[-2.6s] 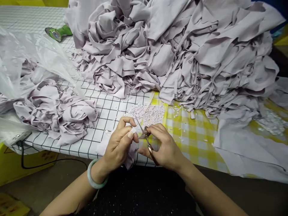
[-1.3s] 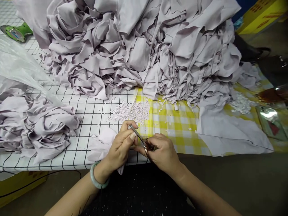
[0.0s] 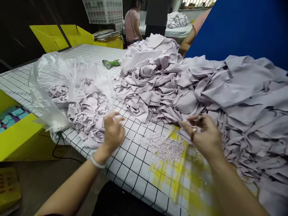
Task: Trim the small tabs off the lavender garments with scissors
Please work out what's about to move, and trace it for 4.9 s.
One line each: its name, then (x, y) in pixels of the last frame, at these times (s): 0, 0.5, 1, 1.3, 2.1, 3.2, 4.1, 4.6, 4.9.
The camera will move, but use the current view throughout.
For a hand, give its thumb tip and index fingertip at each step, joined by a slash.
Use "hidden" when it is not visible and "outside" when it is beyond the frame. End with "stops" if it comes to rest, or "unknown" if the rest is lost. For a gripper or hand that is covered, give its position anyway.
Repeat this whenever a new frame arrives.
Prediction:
metal scissors: (201, 125) (189, 120) (239, 163) (206, 178) (150, 145) outside (157, 157) (168, 169) (174, 178)
lavender garment: (188, 103) (188, 103) (221, 79) (205, 81) hidden hidden hidden hidden hidden
lavender garment: hidden hidden hidden hidden (109, 126) (128, 162) (140, 175) (138, 162) (137, 162)
left hand: (123, 126)/(127, 120) (105, 115)/(111, 114) (212, 85)/(222, 78) (202, 98)/(208, 89) (111, 128)/(110, 118) (104, 122)/(108, 117) (137, 161)/(135, 160) (150, 176)/(153, 187) (149, 168)/(154, 186)

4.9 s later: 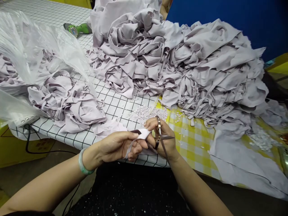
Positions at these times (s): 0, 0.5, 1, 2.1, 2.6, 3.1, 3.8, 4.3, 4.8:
metal scissors: (160, 137) (159, 135) (152, 136) (154, 131) (155, 131) (170, 132) (187, 141) (198, 136) hidden
lavender garment: (126, 133) (126, 136) (119, 133) (128, 128) (130, 128) (127, 129) (138, 142) (150, 139) (134, 151)
left hand: (139, 135)/(144, 147) (137, 141)/(147, 158) (141, 142)/(146, 151) (148, 121)/(151, 128) (152, 122)/(153, 130) (156, 127)/(158, 134) (111, 128)/(112, 129) (129, 131)/(140, 123) (121, 139)/(118, 144)
right hand: (146, 133)/(150, 131) (147, 132)/(150, 132) (137, 140)/(142, 138) (144, 135)/(157, 140) (147, 133)/(159, 142) (155, 135)/(158, 134) (160, 143)/(165, 141) (156, 136)/(161, 134) unknown

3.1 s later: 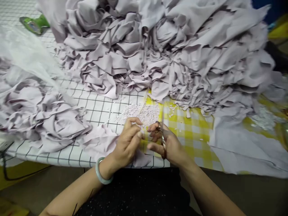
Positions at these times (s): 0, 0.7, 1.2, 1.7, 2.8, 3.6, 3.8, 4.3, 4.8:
metal scissors: (162, 136) (180, 149) (188, 166) hidden (138, 145) (140, 144) (143, 143) (162, 143) outside
lavender garment: (108, 143) (132, 147) (146, 140) (128, 157) (125, 163) (131, 166) (134, 165) (131, 160) (207, 115)
left hand: (144, 133)/(147, 142) (92, 142)/(94, 144) (108, 148)/(120, 136) (102, 158)/(101, 163) (114, 142)/(122, 150) (127, 139)/(133, 147) (130, 138)/(135, 148) (121, 146)/(125, 146) (221, 137)/(233, 118)
right hand: (144, 143)/(150, 138) (150, 153)/(156, 149) (134, 161)/(143, 154) unknown

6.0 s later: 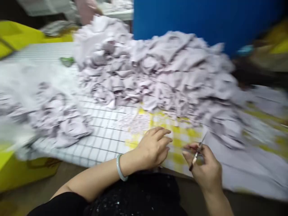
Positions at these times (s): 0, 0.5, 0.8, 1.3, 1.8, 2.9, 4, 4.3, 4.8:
metal scissors: (198, 152) (88, 113) (88, 106) (86, 131) (75, 106) (121, 144) (141, 145) (136, 145) (119, 143)
lavender garment: hidden (65, 132) (51, 133) (55, 137) (61, 134) (74, 137) (81, 137) (90, 145) (97, 151)
left hand: (165, 147)/(169, 141) (83, 136)/(83, 132) (68, 128)/(80, 128) (72, 140)/(78, 152) (62, 154)/(73, 154) (106, 137)/(110, 148) (121, 140)/(123, 149) (95, 151)/(100, 149) (78, 138)/(87, 129)
right hand: (181, 149)/(187, 147) (86, 121)/(90, 116) (75, 123)/(85, 117) (72, 144)/(85, 132) (62, 123)/(77, 116) (111, 153)/(126, 153) (127, 148)/(136, 145) (121, 157)/(129, 149) (107, 147)/(112, 146)

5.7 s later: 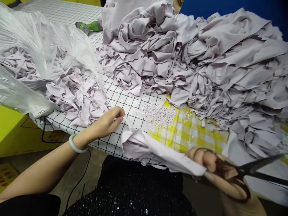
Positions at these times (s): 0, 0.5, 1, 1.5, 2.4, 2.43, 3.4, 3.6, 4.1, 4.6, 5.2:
metal scissors: (241, 171) (162, 123) (163, 114) (158, 131) (159, 137) (159, 137) (156, 149) (190, 140) outside (149, 98) (126, 100)
lavender garment: (153, 150) (139, 146) (151, 149) (145, 148) (150, 147) (150, 147) (138, 145) (155, 142) (255, 18) (239, 48) (239, 48)
left hand: (123, 118)/(124, 120) (123, 115)/(124, 111) (148, 139)/(148, 151) (143, 123)/(148, 136) (153, 131)/(158, 140) (154, 130)/(158, 140) (132, 122)/(137, 131) (150, 114)/(160, 128) (228, 31)/(236, 19) (82, 92)/(82, 90) (123, 120)/(132, 123)
right hand: (198, 164)/(207, 165) (142, 129)/(145, 127) (149, 126)/(150, 125) (142, 139)/(144, 136) (151, 144)/(166, 150) (151, 144)/(167, 150) (149, 150)/(155, 150) (159, 154)/(169, 140) outside (138, 102)/(146, 101) (114, 112)/(123, 103)

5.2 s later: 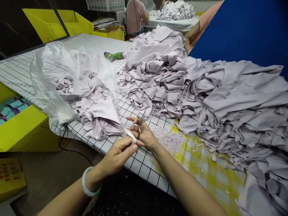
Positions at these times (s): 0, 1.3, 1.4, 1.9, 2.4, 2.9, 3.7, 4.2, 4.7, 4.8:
metal scissors: (140, 123) (145, 128) (147, 133) (136, 143) (161, 152) (165, 152) (191, 162) (173, 126) (195, 119) (241, 114)
lavender garment: (107, 117) (114, 122) (117, 123) (120, 122) (132, 129) (137, 129) (140, 133) (136, 137) (144, 144) (151, 139)
left hand: (136, 143)/(143, 146) (128, 141)/(133, 148) (128, 139)/(133, 148) (125, 124)/(130, 135) (152, 141)/(155, 152) (160, 144)/(163, 154) (177, 152)/(180, 160) (133, 147)/(127, 150) (129, 138)/(134, 134) (129, 131)/(132, 130)
right hand: (129, 133)/(136, 124) (134, 134)/(136, 132) (139, 136)/(141, 136) (124, 145)/(127, 144) (150, 162)/(164, 164) (154, 160)/(169, 165) (172, 158)/(171, 154) (152, 127)/(155, 125) (164, 121)/(165, 126) (187, 111)/(188, 122)

